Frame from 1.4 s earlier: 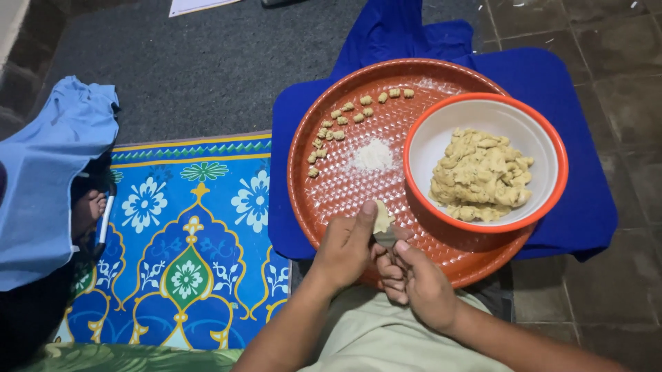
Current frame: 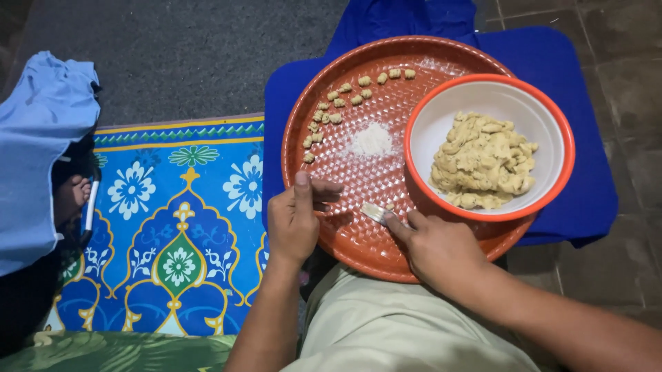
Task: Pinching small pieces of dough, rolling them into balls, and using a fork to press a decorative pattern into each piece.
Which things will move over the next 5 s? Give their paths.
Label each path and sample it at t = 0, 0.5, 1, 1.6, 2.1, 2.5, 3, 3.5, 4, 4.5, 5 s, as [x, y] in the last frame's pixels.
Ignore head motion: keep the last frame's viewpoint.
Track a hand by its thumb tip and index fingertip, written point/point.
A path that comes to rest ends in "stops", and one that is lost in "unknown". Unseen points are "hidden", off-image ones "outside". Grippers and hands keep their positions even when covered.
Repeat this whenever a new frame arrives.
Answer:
metal fork: [387, 218] [386, 210] [405, 235] [423, 235] [420, 229] [421, 219] [410, 227] [409, 230] [410, 228] [410, 227] [417, 219]
small flattened dough piece: hidden [365, 194] [391, 217] [401, 221] [399, 210] [406, 202] [398, 214] [391, 213] [391, 211] [398, 215] [400, 200]
left hand: [298, 174]/[337, 189] [342, 180]/[353, 165] [384, 239]/[408, 209] [389, 238]/[410, 216] [404, 234]/[419, 220] [401, 240]/[439, 181] [378, 213]/[384, 203] [395, 234]/[409, 221] [398, 233]/[410, 221] [384, 217]/[395, 206] [405, 218]/[418, 208]
right hand: [413, 243]/[391, 219] [409, 222]/[387, 225] [421, 252]/[404, 253] [446, 251]/[421, 248] [440, 242]/[419, 243] [440, 237]/[423, 235] [430, 243]/[413, 243] [427, 244]/[402, 235] [426, 243]/[401, 235] [428, 243]/[412, 245] [436, 234]/[416, 221]

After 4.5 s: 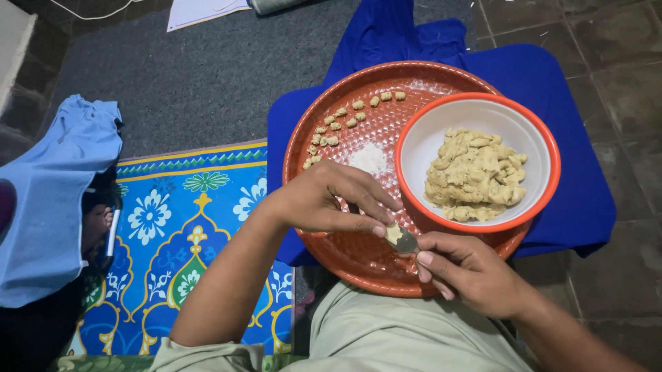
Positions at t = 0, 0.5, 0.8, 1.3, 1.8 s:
metal fork: [407, 243] [414, 234] [417, 233] [410, 214] [410, 212]
small flattened dough piece: [392, 231] [395, 216] [396, 208] [399, 195] [400, 187]
left hand: [377, 233]/[385, 222] [396, 234]/[408, 224] [399, 227]/[408, 223] [413, 223]/[415, 150] [416, 196]/[410, 171]
right hand: [425, 258]/[410, 261] [433, 249]/[414, 236] [435, 248]/[418, 240] [421, 242]/[407, 227] [423, 238]/[412, 220]

